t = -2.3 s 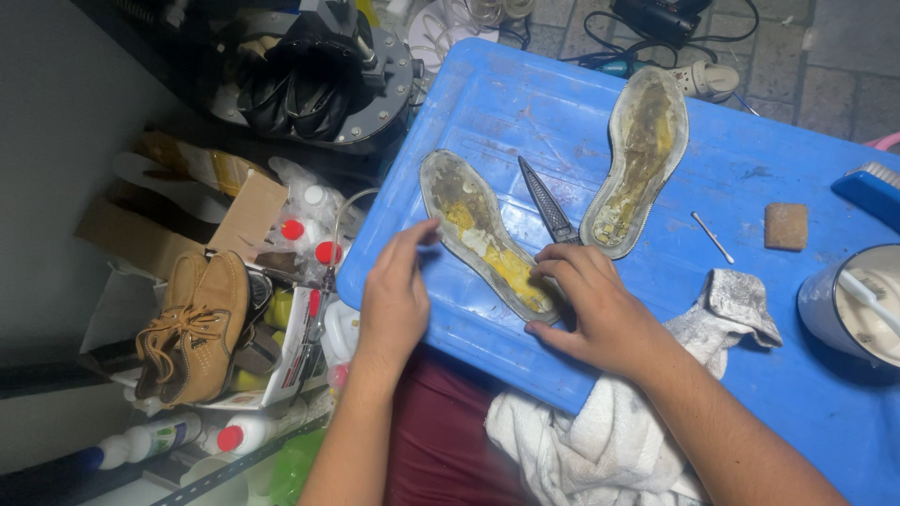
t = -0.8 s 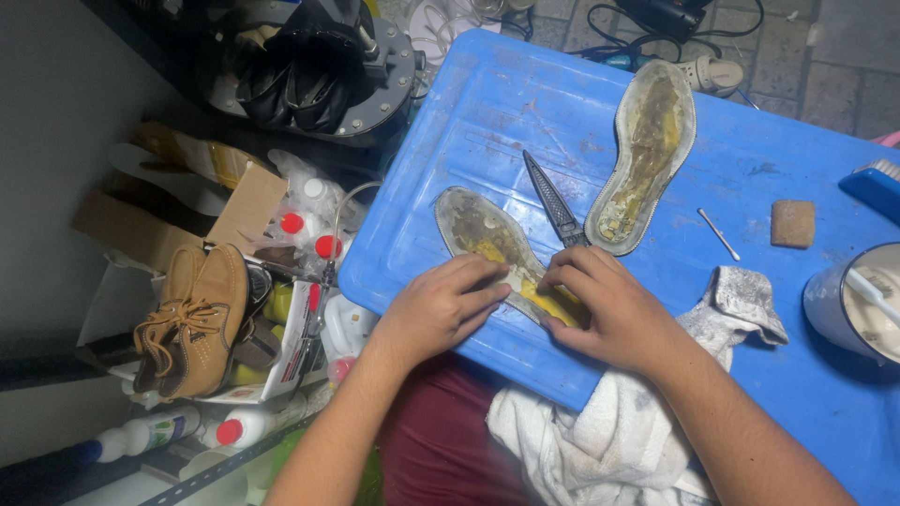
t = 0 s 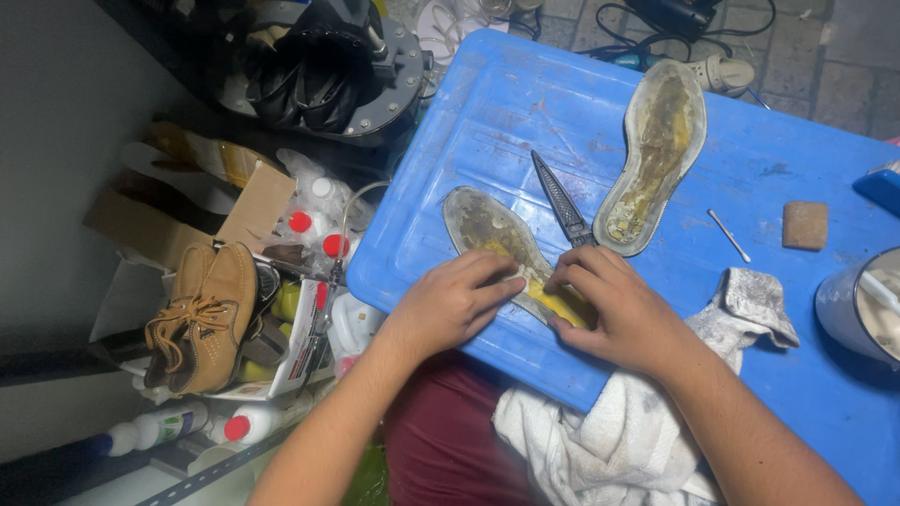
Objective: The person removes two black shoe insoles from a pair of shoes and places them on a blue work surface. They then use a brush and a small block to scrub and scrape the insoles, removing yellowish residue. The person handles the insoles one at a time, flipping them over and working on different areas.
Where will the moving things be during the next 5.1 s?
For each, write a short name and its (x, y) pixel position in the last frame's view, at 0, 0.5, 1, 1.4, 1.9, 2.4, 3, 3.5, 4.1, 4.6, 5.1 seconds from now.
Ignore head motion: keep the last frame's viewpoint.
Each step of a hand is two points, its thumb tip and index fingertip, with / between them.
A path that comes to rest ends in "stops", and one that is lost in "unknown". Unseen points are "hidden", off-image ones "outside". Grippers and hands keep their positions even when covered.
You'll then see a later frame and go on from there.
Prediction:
left hand: (500, 305)/(522, 281) (510, 293)/(508, 284) (506, 299)/(509, 280) (505, 292)/(505, 276) (513, 286)/(514, 275) (506, 292)/(507, 267) (502, 297)/(495, 271) (513, 296)/(522, 282) (512, 287)/(514, 264) (474, 271)/(481, 252) (481, 261)/(487, 250)
right hand: (556, 326)/(555, 289) (555, 327)/(555, 288) (557, 326)/(556, 288) (557, 326)/(555, 288) (556, 328)/(554, 290) (556, 328)/(554, 289) (556, 326)/(553, 287) (557, 325)/(553, 284) (562, 337)/(514, 298) (561, 328)/(520, 285) (552, 326)/(521, 286)

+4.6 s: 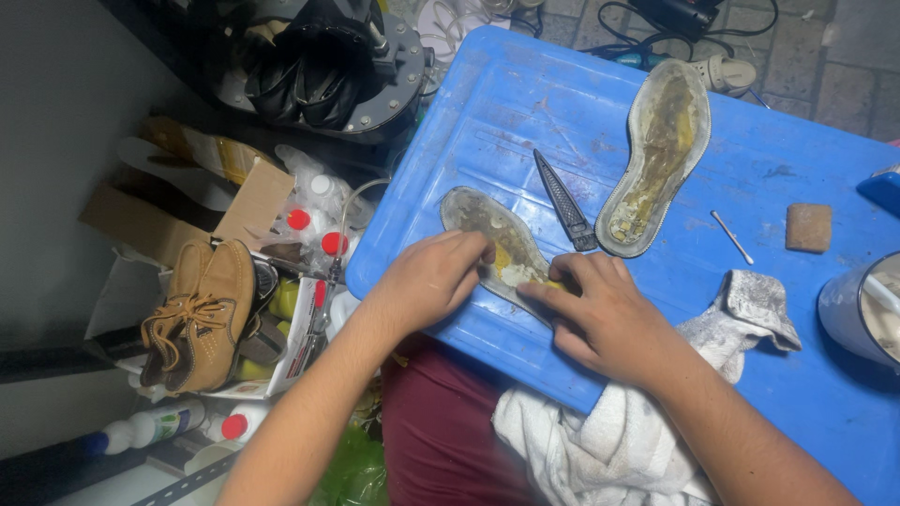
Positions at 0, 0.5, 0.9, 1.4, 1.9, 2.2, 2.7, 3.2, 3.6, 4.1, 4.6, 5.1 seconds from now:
worn insole with yellow residue: (520, 270) (519, 270) (519, 270) (520, 269) (514, 275) (516, 275) (529, 287) (562, 251) (571, 244) (570, 248) stops
left hand: (475, 272)/(481, 253) (482, 262)/(488, 251) (485, 263)/(490, 254) (486, 263)/(491, 252) (446, 275)/(445, 288) (480, 309)/(474, 304) (500, 312)/(506, 301) (554, 309)/(541, 265) (548, 301)/(547, 280) (551, 301)/(551, 270) (557, 302)/(558, 267) (549, 295)/(521, 252)
right hand: (563, 329)/(522, 287) (554, 328)/(522, 288) (553, 329)/(525, 294) (554, 331)/(528, 291) (546, 311)/(547, 274) (536, 330)/(534, 261) (561, 305)/(561, 244) (591, 293)/(604, 240) (590, 292)/(608, 252) (592, 289)/(610, 250) (595, 283)/(610, 249) (592, 272)/(648, 226)

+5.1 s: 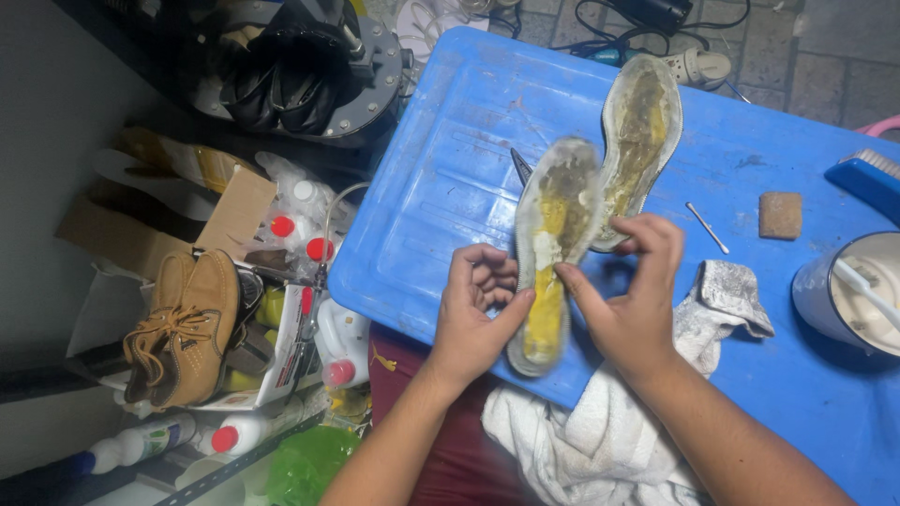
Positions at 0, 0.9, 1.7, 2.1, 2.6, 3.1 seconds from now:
worn insole with yellow residue: (550, 253) (547, 263) (534, 257) (530, 281) (532, 322) (549, 294)
left hand: (530, 295)/(502, 254) (528, 278)/(502, 249) (499, 264)/(484, 240) (504, 287)/(508, 246) (584, 288)/(575, 195) (522, 250)/(538, 203)
right hand: (571, 271)/(620, 225) (544, 305)/(546, 285) (563, 282)/(579, 262) (576, 261)/(553, 245) (563, 279)/(534, 268) (579, 256)/(555, 233)

